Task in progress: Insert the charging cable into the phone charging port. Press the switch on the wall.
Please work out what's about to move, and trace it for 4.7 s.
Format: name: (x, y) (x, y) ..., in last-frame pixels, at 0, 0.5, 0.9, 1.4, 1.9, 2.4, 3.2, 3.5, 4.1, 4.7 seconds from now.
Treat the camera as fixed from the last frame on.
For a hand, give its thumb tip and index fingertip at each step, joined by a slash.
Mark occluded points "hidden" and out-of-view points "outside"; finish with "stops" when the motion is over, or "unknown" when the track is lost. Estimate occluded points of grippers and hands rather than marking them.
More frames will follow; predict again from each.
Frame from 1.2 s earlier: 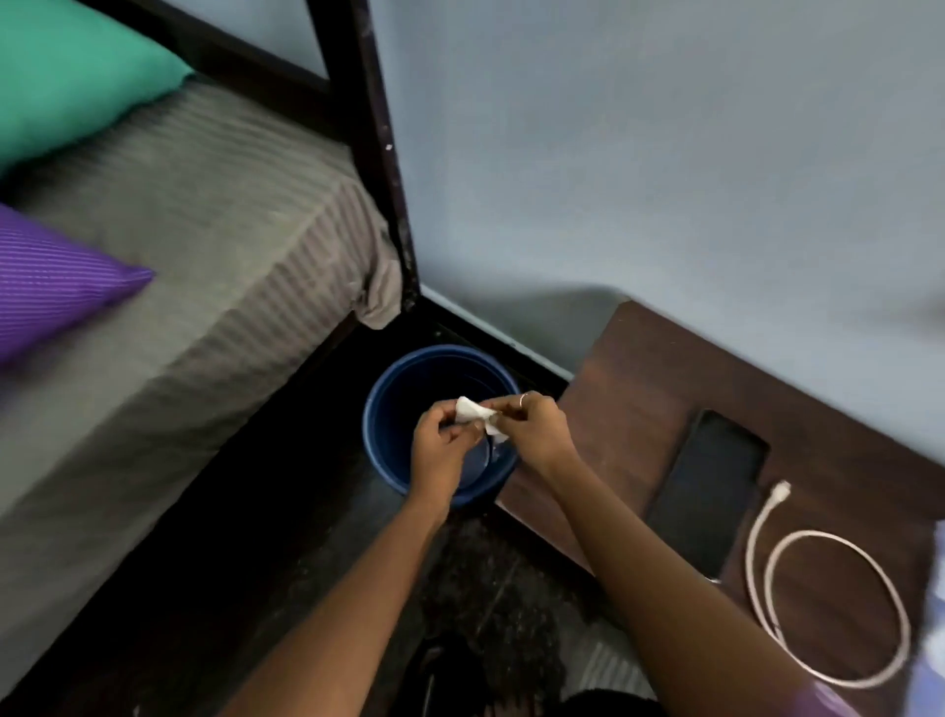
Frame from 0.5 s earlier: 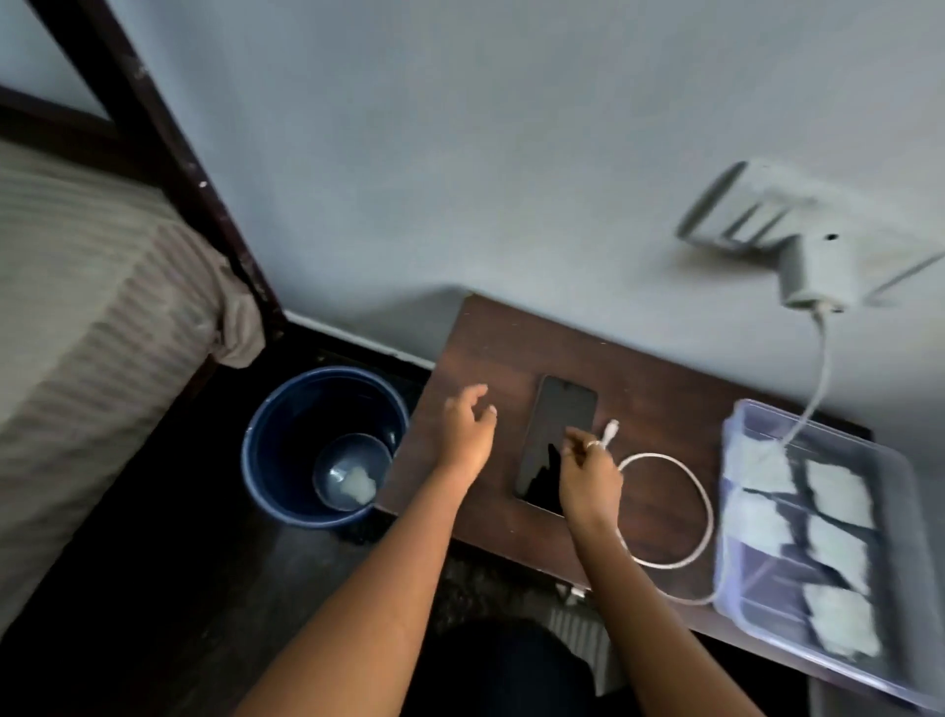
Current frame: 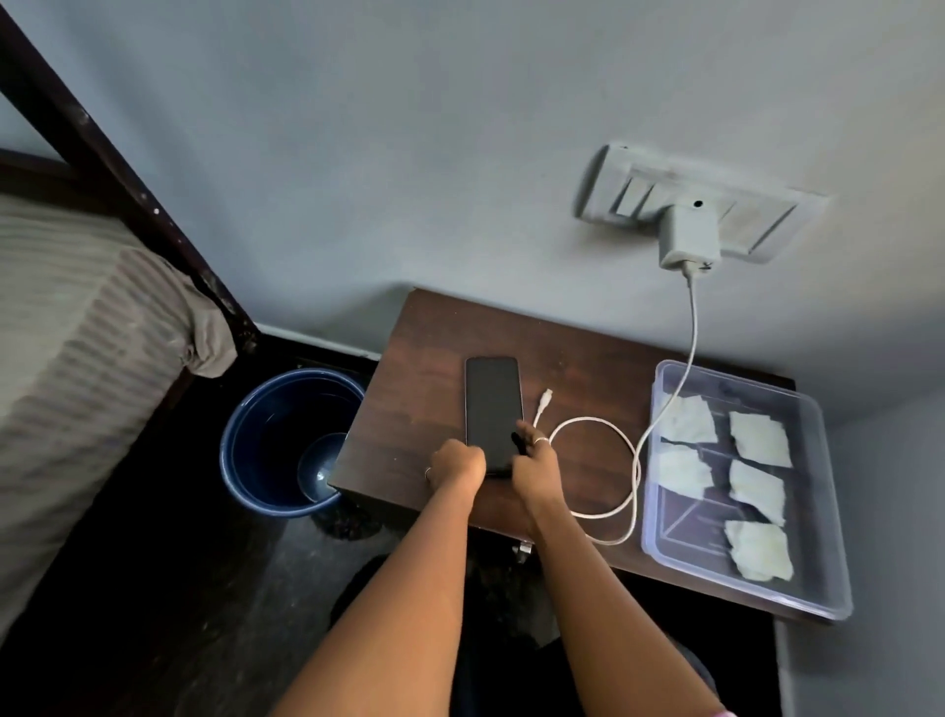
black smartphone: (493, 414) (487, 409) (489, 388) (498, 377) (508, 372) (505, 374) (512, 385) (510, 392) (510, 407) (538, 414)
left hand: (465, 448)/(458, 453) (459, 430)/(466, 441) (456, 398)/(487, 402) (472, 384)/(516, 378) (473, 366)/(530, 363) (478, 370)/(533, 362) (487, 394)/(517, 392) (477, 410)/(491, 415) (477, 426)/(466, 430) (538, 352)/(537, 315)
right hand: (520, 471)/(518, 432) (521, 441)/(526, 416) (540, 399)/(525, 396) (540, 399)/(548, 396) (537, 411)/(539, 409) (527, 407)/(539, 388) (551, 414)/(543, 428) (526, 421)/(522, 443) (507, 453)/(521, 460) (562, 349)/(569, 334)

